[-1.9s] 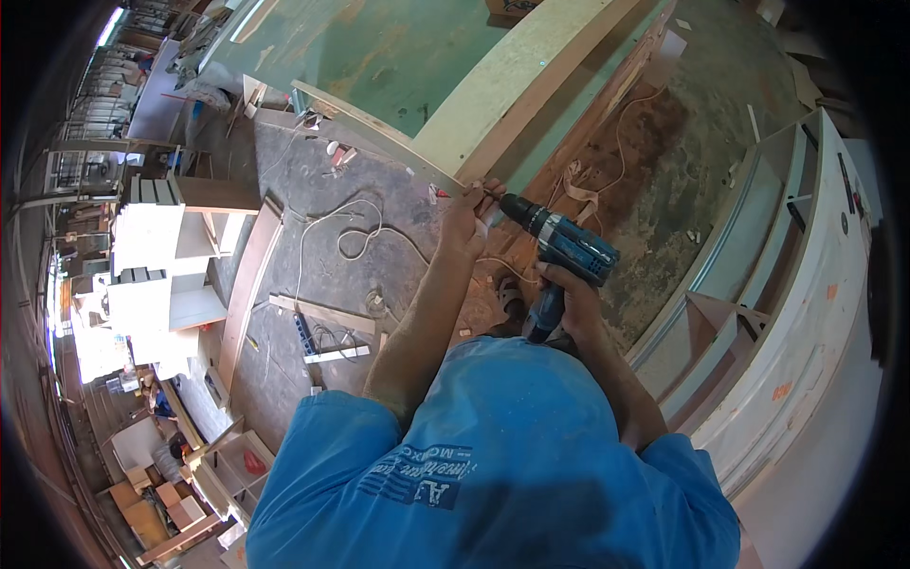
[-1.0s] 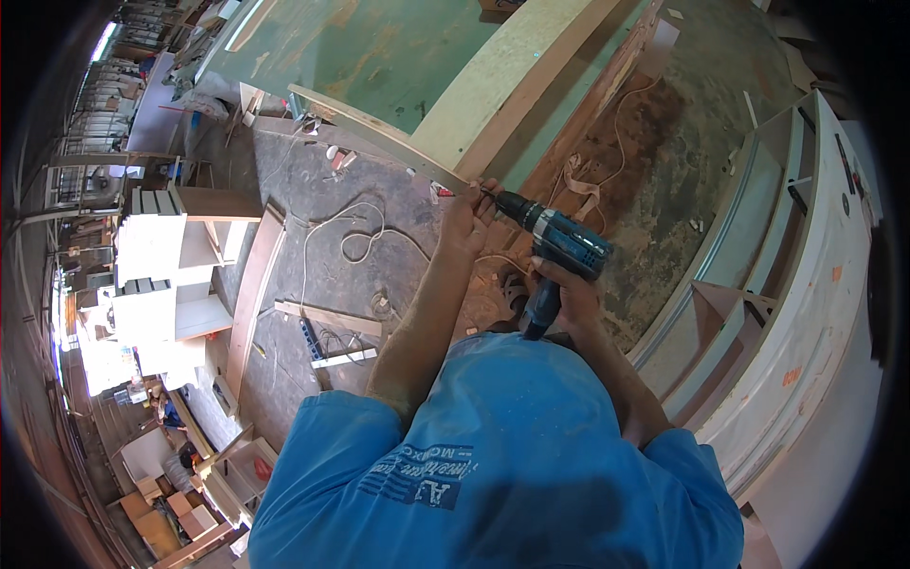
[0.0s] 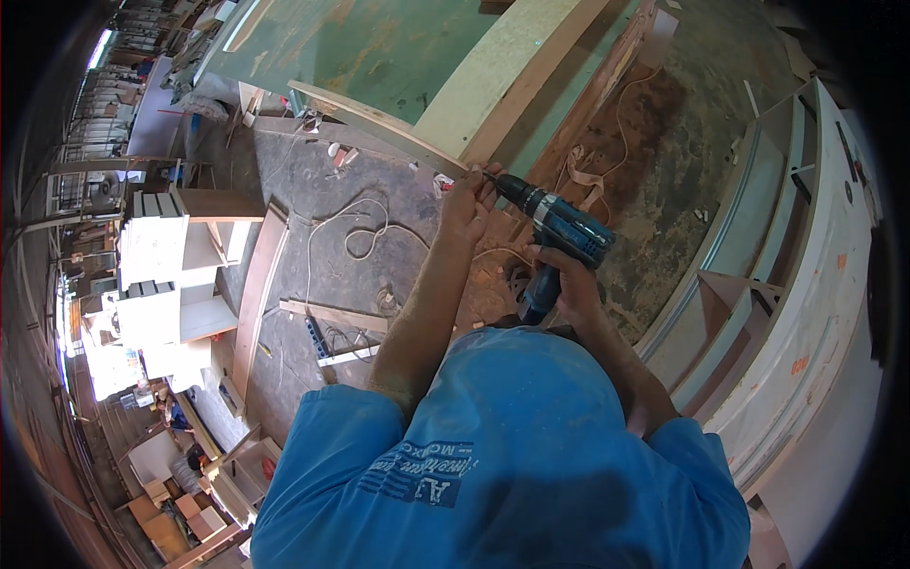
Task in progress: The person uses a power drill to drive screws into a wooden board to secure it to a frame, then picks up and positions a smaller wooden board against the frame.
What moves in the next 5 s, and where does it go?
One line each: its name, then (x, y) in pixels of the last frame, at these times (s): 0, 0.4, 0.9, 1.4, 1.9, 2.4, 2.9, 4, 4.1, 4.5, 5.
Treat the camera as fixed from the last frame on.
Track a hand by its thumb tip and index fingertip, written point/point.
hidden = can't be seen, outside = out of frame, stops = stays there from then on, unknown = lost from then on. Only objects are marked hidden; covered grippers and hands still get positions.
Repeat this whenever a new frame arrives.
left hand: (476, 165)/(486, 165) (477, 165)/(487, 164) (476, 165)/(486, 165) (397, 99)/(383, 110) (448, 89)/(436, 103) (448, 90)/(434, 102) (450, 90)/(436, 102) (420, 97)/(380, 115) (413, 97)/(382, 116) (411, 108)/(379, 115) (408, 109)/(378, 115)

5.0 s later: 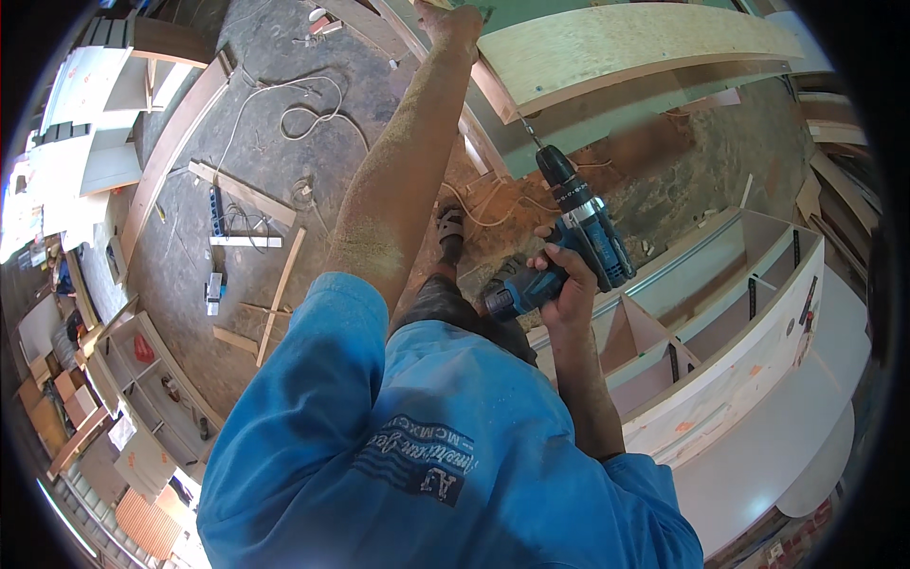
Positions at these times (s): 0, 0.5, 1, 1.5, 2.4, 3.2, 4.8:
short wooden board: (431, 7) (430, 9) (428, 4) (458, 5) (448, 33) (466, 45) (474, 69)
left hand: (462, 14)/(418, 2) (461, 16)/(414, 1) (458, 15)/outside (500, 20)/(450, 2) outside outside (450, 0)/outside

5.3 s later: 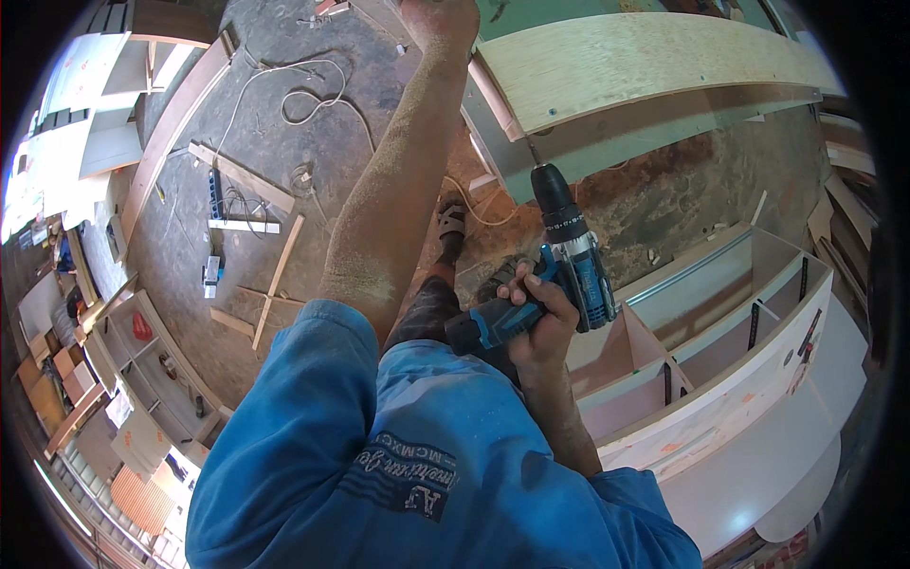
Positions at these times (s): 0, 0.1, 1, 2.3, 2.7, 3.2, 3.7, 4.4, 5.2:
blue cordless drill: (569, 265) (569, 263) (573, 260) (573, 253) (570, 242) (573, 242) (570, 247) (568, 248) (576, 258)
short wooden board: (481, 74) (480, 73) (490, 74) outside outside outside outside outside outside
left hand: outside outside outside outside (527, 10)/(500, 27) (522, 1)/(498, 19) (527, 14)/(507, 25) (513, 12)/(507, 10) (515, 5)/(505, 9)
right hand: (537, 275)/(525, 268) (537, 275)/(523, 268) (533, 270)/(527, 260) (570, 256)/(569, 234) (550, 241)/(551, 230) (552, 239)/(555, 226) (535, 244)/(538, 234) (532, 251)/(538, 235) (545, 262)/(550, 246)

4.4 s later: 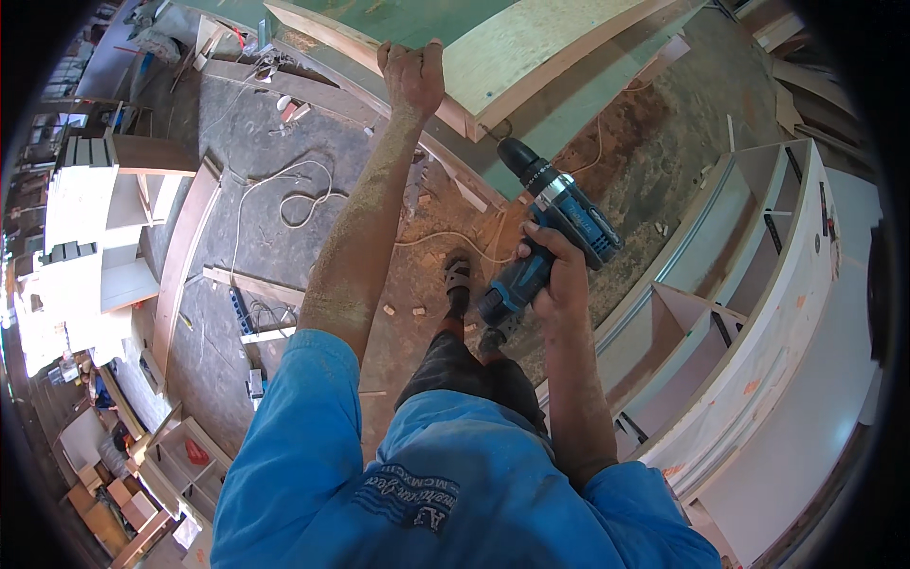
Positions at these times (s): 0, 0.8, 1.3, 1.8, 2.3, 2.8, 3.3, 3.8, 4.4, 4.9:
blue cordless drill: (563, 215) (574, 220) (586, 211) (590, 205) (597, 187) (599, 193) (597, 200) (591, 206) (599, 224) (666, 228)
left hand: (439, 51)/(435, 52) (438, 44)/(434, 52) (475, 138)/(490, 140) (474, 140)/(484, 137) (481, 133)/(488, 128) (473, 134)/(487, 128) (477, 131)/(489, 125) (483, 129)/(494, 124) (494, 139)/(507, 137) (492, 87)/(502, 89)
right hand: (534, 229)/(535, 217) (548, 233)/(549, 222) (563, 233)/(559, 221) (570, 232)/(570, 222) (576, 218)/(576, 200) (576, 225)/(578, 200) (568, 226)/(572, 207) (565, 226)/(562, 219) (574, 239)/(576, 228) (650, 243)/(647, 222)

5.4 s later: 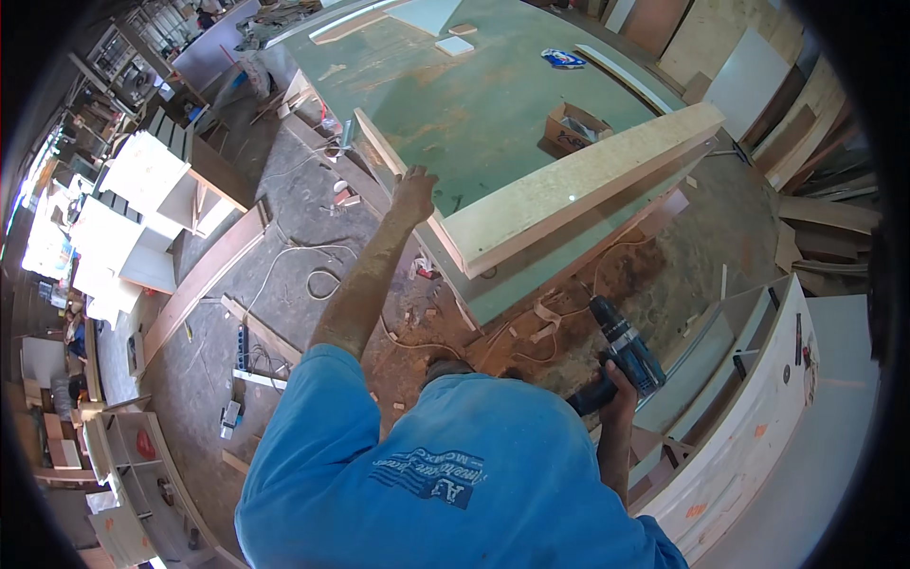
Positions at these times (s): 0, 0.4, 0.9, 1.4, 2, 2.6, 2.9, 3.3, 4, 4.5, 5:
blue cordless drill: (626, 357) (621, 354) (580, 333) (582, 340) (589, 391) (582, 409) (587, 402) (587, 385) (579, 343) (565, 293) (573, 304)
short wooden board: (404, 185) (410, 183) (395, 180) (353, 74) (426, 142) (433, 157) (419, 136) (395, 154) (385, 165) stops
left hand: (425, 194)/(435, 178) (414, 160)/(395, 156) (397, 162)/(386, 162) (365, 100)/(353, 60) (429, 160)/(463, 142) (436, 182)/(454, 141) (410, 160)/(438, 123) (396, 168)/(413, 140) (415, 198)/(421, 191) (422, 214)/(431, 201) (423, 216)/(432, 202)
right hand: (610, 364)/(612, 351) (603, 357)/(607, 348) (561, 334)/(572, 325) (565, 341)/(576, 336) (570, 392)/(586, 387) (566, 404)/(583, 402) (572, 399)/(584, 395) (570, 381)/(582, 378) (559, 344)/(575, 340) (563, 289)/(559, 285) (566, 296)/(566, 295)

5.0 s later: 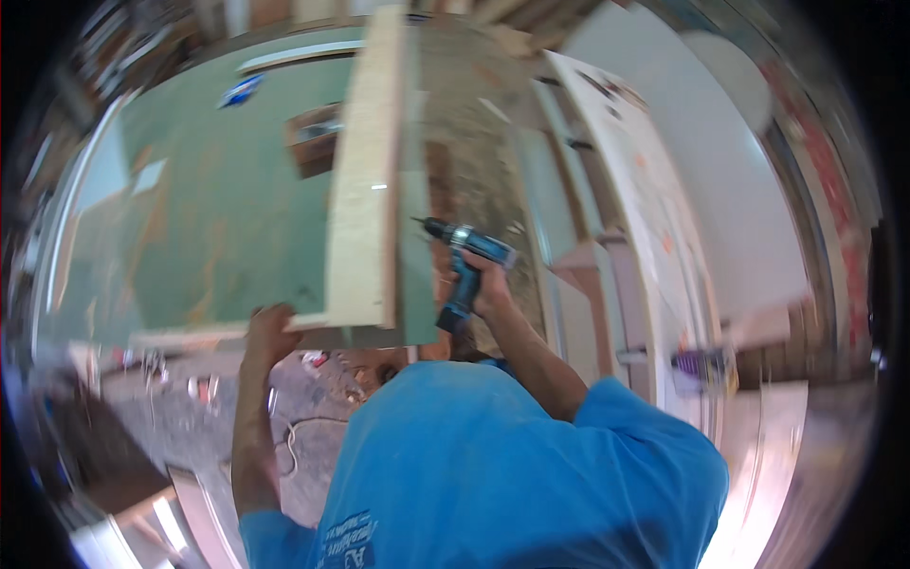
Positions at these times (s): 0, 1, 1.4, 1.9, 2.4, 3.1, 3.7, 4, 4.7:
blue cordless drill: (473, 252) (666, 302) (671, 293) hidden hidden hidden hidden hidden hidden
short wooden board: (235, 336) (222, 334) (223, 329) (234, 327) (236, 322) (245, 320) stops
left hand: (301, 335)/(292, 318) (281, 343)/(273, 325) (281, 337)/(282, 322) (310, 319)/(298, 308) (319, 317)/(311, 302) (300, 331)/(275, 302) (295, 321)/(276, 311) stops
right hand: (465, 254)/(460, 253) (675, 293)/(670, 293) (662, 283)/(670, 292) (328, 251)/(321, 238) (303, 255)/(330, 251) (295, 259)/(325, 254) stops

